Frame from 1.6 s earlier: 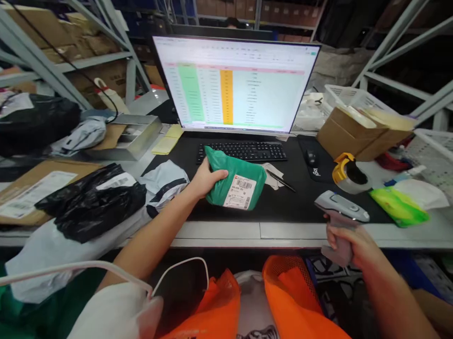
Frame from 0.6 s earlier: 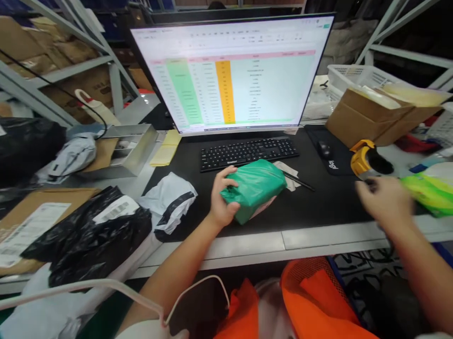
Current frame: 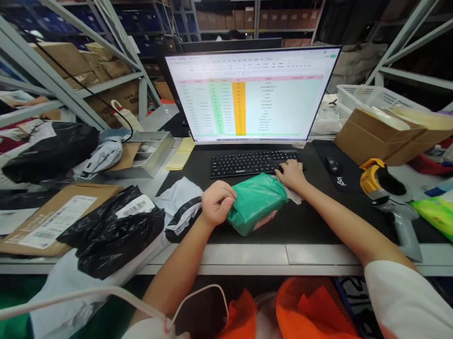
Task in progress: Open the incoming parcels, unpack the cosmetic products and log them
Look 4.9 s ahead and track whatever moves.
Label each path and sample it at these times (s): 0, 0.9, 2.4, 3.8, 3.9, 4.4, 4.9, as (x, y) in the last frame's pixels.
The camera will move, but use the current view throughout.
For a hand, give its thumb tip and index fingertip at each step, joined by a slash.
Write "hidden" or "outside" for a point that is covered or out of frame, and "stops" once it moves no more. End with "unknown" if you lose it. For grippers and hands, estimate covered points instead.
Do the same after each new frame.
green plastic mailer bag: (256, 202) (264, 208) (260, 215) (258, 215) (259, 213) (255, 207) (251, 215)
slim black utility knife: (314, 193) (328, 189) (271, 191) (326, 205) stops
white and pink cosmetic box: hidden hidden hidden (263, 210) (267, 213) (256, 216) (257, 221)
left hand: (232, 198)/(235, 203) (259, 208)/(256, 195) (259, 245)/(246, 257) (259, 222)/(259, 210) (260, 220)/(262, 210) (258, 230)/(244, 230) (222, 239)/(211, 248)
right hand: (277, 169)/(280, 165) (335, 197)/(335, 189) (284, 196)/(272, 185) (271, 212)/(266, 212) (273, 221)/(269, 213) (267, 233)/(267, 229) (296, 231)/(297, 237)

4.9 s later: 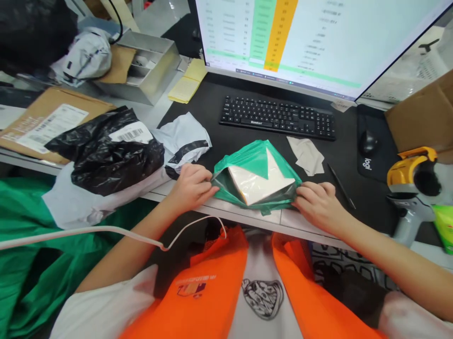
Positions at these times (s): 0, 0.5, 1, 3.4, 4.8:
green plastic mailer bag: (255, 174) (264, 182) (250, 171) (353, 267) outside
white and pink cosmetic box: (259, 181) (266, 175) (254, 144) (294, 191) hidden
left hand: (220, 189)/(208, 194) (250, 206)/(254, 176) (233, 132)/(237, 133) (334, 257)/(372, 211) unknown
right hand: (296, 201)/(295, 205) (292, 185)/(288, 174) (274, 179)/(268, 178) (353, 250)/(351, 242) outside

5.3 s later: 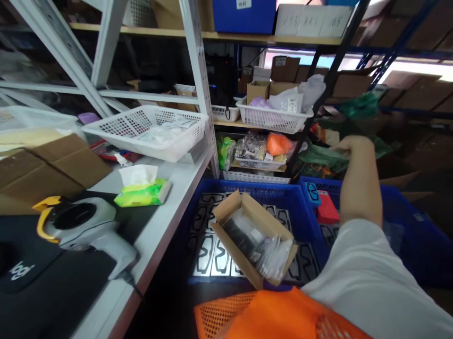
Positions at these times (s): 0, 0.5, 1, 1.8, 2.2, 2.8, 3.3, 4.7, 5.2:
right hand: (348, 114)/(340, 131) (197, 232)/(190, 226) outside unknown

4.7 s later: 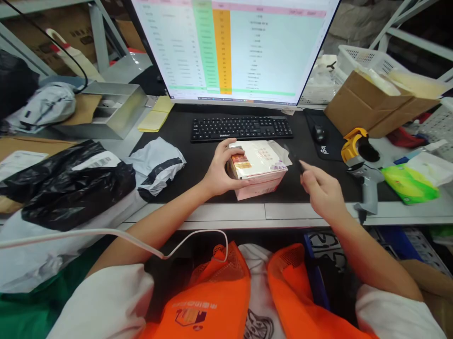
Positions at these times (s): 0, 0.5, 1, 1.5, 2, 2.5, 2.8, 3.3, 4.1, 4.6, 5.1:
slim black utility knife: (304, 167) (274, 197) (272, 197) (310, 177) (284, 168) (279, 157) (281, 145) (286, 135) (281, 148) (266, 152) (274, 157)
white and pink cosmetic box: (258, 168) (257, 167) (257, 168) (257, 167) (262, 169) (251, 169) (249, 164) (242, 156) (231, 153) (237, 172) (247, 172)
left hand: (248, 186)/(243, 155) (257, 200)/(246, 163) (256, 198)/(247, 164) (256, 199)/(247, 165) (248, 177)/(239, 174) (243, 186)/(230, 140) (240, 187)/(226, 137) (241, 183)/(221, 131) (243, 181)/(230, 141) (225, 186)/(233, 151) (237, 193)/(237, 141)
right hand: (300, 171)/(290, 163) (286, 204)/(280, 193) (286, 202)/(280, 191) (317, 178)/(315, 171) (283, 183)/(281, 171) (279, 153)/(276, 152) (277, 142)/(276, 145) (280, 139)/(280, 135) (275, 158)/(272, 149) (259, 161)/(261, 154) unknown

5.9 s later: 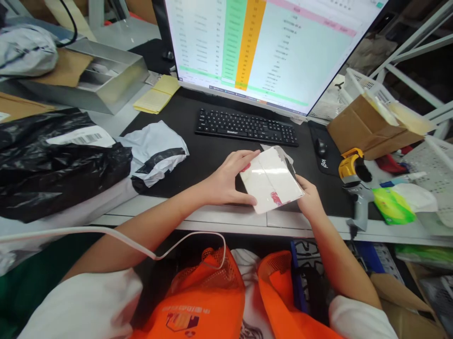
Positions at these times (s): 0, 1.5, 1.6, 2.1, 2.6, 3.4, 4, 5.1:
slim black utility knife: (293, 172) (278, 180) (280, 179) (275, 176) (285, 166) (308, 175) stops
white and pink cosmetic box: (272, 180) (261, 166) (262, 166) (261, 166) (260, 163) (240, 162) (248, 164) (239, 164)
left hand: (257, 207)/(263, 151) (253, 192)/(248, 140) (254, 192)/(248, 142) (251, 191)/(247, 140) (247, 188)/(246, 137) (246, 147)/(250, 134) (242, 84)/(234, 88) (219, 176)/(224, 158)
right hand: (288, 180)/(284, 175) (293, 195)/(282, 179) (295, 196)/(283, 180) (290, 191)/(281, 176) (297, 174)/(289, 163) (260, 158)/(258, 141) (264, 185)/(251, 168) (234, 201)/(221, 190)

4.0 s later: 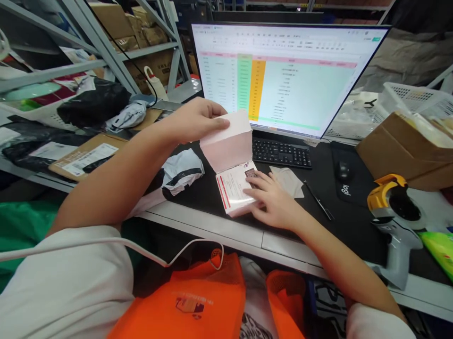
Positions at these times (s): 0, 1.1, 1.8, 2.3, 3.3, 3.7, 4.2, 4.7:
white and pink cosmetic box: (237, 186) (233, 184) (243, 185) (246, 185) (243, 192) (250, 193) (239, 193) (241, 192)
left hand: (230, 127)/(229, 128) (215, 193)/(224, 178) (221, 194)/(225, 173) (230, 195)/(228, 170) (223, 191)/(230, 181) (238, 198)/(241, 200) (229, 186)/(224, 191) (223, 185)/(229, 165)
right hand: (254, 205)/(242, 189) (223, 215)/(215, 205) (295, 159)/(285, 157) (274, 174)/(271, 169) (283, 224)/(283, 214) (262, 221)/(263, 224) (247, 191)/(257, 197) (241, 201)/(232, 184)

